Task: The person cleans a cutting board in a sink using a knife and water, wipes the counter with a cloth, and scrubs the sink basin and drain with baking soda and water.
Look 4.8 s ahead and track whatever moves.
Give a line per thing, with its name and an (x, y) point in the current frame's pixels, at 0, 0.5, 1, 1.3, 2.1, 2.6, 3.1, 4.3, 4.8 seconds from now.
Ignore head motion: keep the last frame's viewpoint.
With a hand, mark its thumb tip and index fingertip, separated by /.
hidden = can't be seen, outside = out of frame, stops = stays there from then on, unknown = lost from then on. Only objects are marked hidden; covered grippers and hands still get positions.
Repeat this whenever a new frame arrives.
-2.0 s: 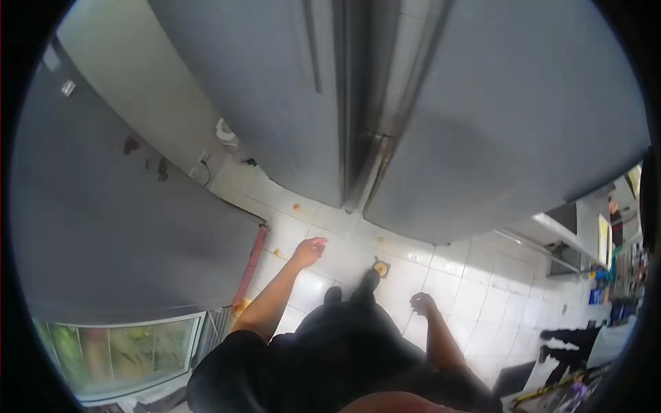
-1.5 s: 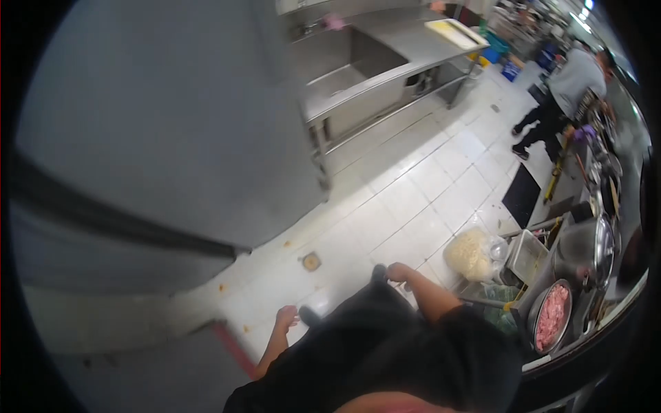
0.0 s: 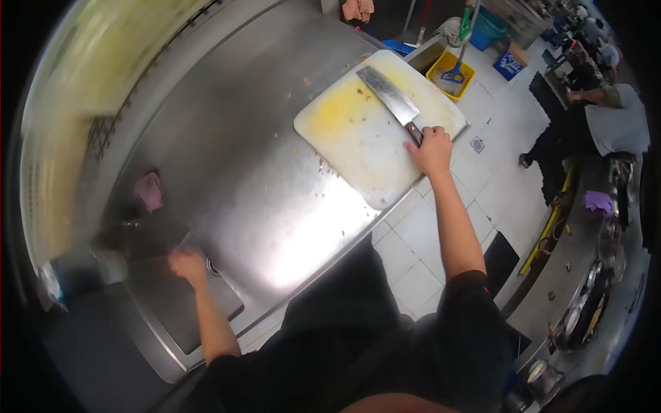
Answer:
white cutting board with yellow stain: (377, 128) (376, 124) (378, 124) (284, 175) (170, 312) (193, 295) (184, 276) (182, 287) (188, 281)
large knife with wooden handle: (395, 103) (405, 89) (409, 89) (361, 84) (150, 237) (142, 268) (145, 263) (174, 264) (172, 273)
left hand: (186, 247)/(177, 245) (351, 174)/(356, 175) (369, 164)/(373, 153) (255, 223)/(267, 201) (177, 330)/(176, 322) (198, 311)/(198, 305) (188, 285)/(192, 279) (184, 309)/(182, 294) (196, 305)/(190, 291)
right hand: (413, 145)/(425, 135) (441, 116)/(443, 106) (445, 117)/(444, 109) (412, 116)/(407, 102) (149, 271)/(148, 263) (131, 273)/(129, 264) (135, 275)/(141, 267) (173, 272)/(172, 268) (169, 283)/(167, 277)

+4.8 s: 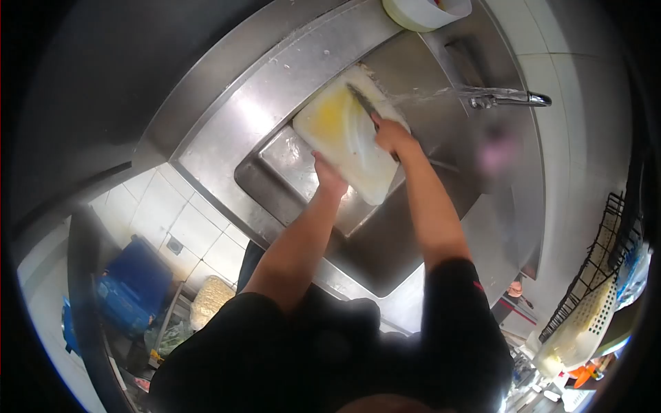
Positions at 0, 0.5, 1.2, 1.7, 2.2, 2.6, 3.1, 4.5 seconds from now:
large knife with wooden handle: (370, 109) (360, 121) (336, 139) (344, 167) (347, 151) (373, 209) (394, 187) (402, 171)
right hand: (380, 138)/(376, 115) (379, 157)/(369, 128) (369, 181)/(353, 149) (372, 208)/(359, 175) (367, 190)/(358, 160) (390, 251)/(383, 222) (398, 223)/(395, 197) (400, 203)/(399, 184)

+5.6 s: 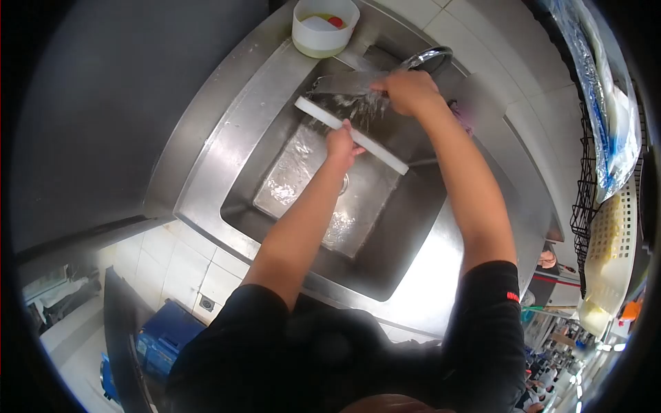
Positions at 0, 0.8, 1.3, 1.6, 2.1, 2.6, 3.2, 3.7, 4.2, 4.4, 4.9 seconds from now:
white cutting board with yellow stain: (351, 136) (375, 116) (378, 117) (356, 118) (330, 154) (353, 167) (378, 171) (388, 194) (396, 190) (375, 181) (392, 158)
large knife with wooden handle: (356, 84) (471, 234) (466, 239) stops
left hand: (346, 120)/(352, 124) (360, 84)/(367, 92) (344, 78)/(357, 96) (337, 93)/(345, 104) (310, 162)/(307, 149) (280, 198)/(270, 168) (315, 97)/(313, 98) (361, 180)/(357, 154) (318, 154)/(303, 154) (395, 123)/(383, 103) (377, 191)/(361, 162)
right hand: (400, 98)/(375, 89) (454, 269)/(470, 255) (362, 119)/(363, 100) (369, 132)/(371, 125) (358, 168)/(363, 163) (347, 111)/(358, 103) (438, 205)/(429, 186) (417, 236)/(416, 212) (417, 237)/(419, 218) (411, 221)/(410, 202) (420, 216)/(422, 193)

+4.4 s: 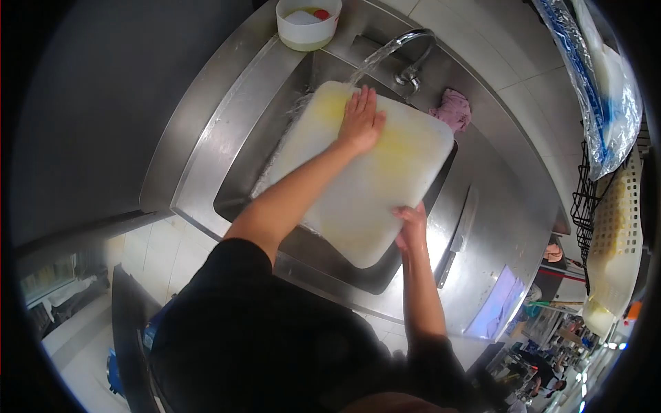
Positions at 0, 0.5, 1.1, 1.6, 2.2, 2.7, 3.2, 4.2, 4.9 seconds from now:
white cutting board with yellow stain: (359, 170) (376, 149) (379, 150) (286, 150) (311, 184) (363, 216) (429, 189) (442, 202) (442, 202)
small pink cloth: (453, 109) (453, 109) (453, 109) (453, 109) (441, 141) (415, 224) (475, 286) (328, 200) (320, 215)
left hand: (382, 111)/(371, 92) (365, 180)/(347, 151) (309, 96)/(321, 108) (270, 147)/(276, 113) (291, 195)/(295, 169) (319, 221)/(328, 177) (386, 185)/(397, 172) (327, 176)/(331, 178) (318, 201)/(321, 199)
right hand: (397, 211)/(397, 191) (406, 205)/(409, 181) (435, 204)/(439, 186) (341, 145)/(350, 146) (441, 132)/(446, 128) (407, 210)/(409, 201) (462, 259)/(478, 243) (307, 218)/(323, 187) (290, 232)/(296, 231)

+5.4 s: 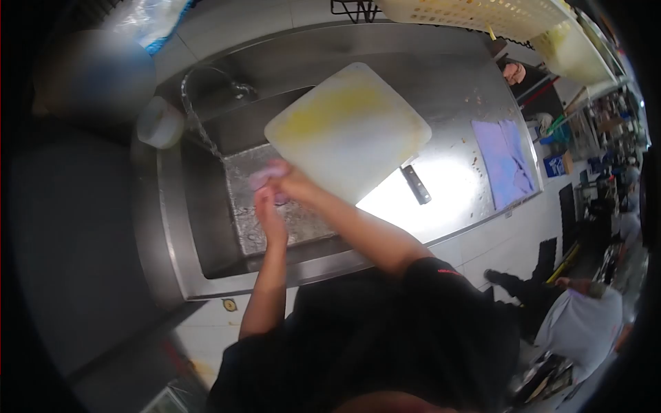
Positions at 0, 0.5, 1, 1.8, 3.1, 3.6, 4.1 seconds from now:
white cutting board with yellow stain: (349, 132) (349, 132) (345, 133) (343, 135) (320, 162) (291, 178) (232, 158)
small pink cloth: (268, 180) (308, 190) (340, 183) (330, 88) (356, 239) (411, 212) (322, 62)
left hand: (269, 192)/(268, 185) (291, 171)/(310, 165) (279, 172)/(306, 166) (318, 189)/(304, 168) (268, 224)/(278, 202) (262, 277)/(247, 245) (106, 202)/(98, 200)
right hand: (268, 175)/(267, 166) (320, 181)/(312, 179) (340, 185)/(336, 181) (325, 90)/(320, 90) (349, 213)/(342, 199) (394, 199)/(388, 172) (335, 75)/(324, 76)

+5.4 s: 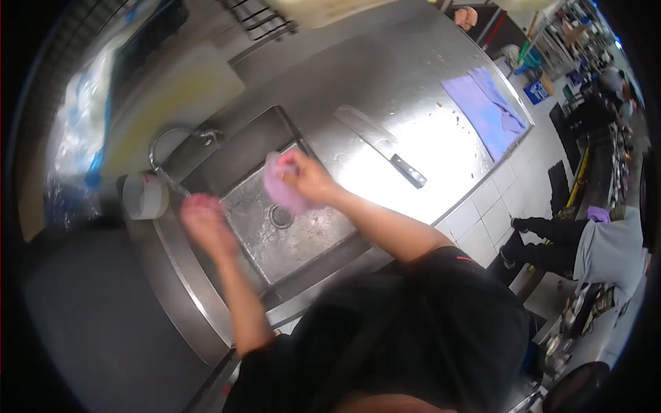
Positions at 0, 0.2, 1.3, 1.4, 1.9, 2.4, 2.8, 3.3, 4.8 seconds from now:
large knife with wooden handle: (380, 145) (380, 145) (544, 111) (565, 65) outside hidden hidden hidden hidden
small pink cloth: (285, 184) (307, 207) (385, 177) (385, 177) (385, 177) (385, 177) (385, 177) (383, 159) (468, 120)
purple-blue cloth: (485, 110) (485, 110) (485, 110) (485, 110) (485, 110) (485, 110) (489, 111) (493, 102) (440, 105)
left hand: (201, 205)/(195, 197) (299, 204)/(285, 190) (461, 108)/(454, 92) (554, 57)/(562, 46) unknown
right hand: (280, 175)/(281, 165) (324, 192)/(321, 184) (574, 148)/(573, 132) (591, 118)/(594, 105) (572, 23)/(568, 11) unknown

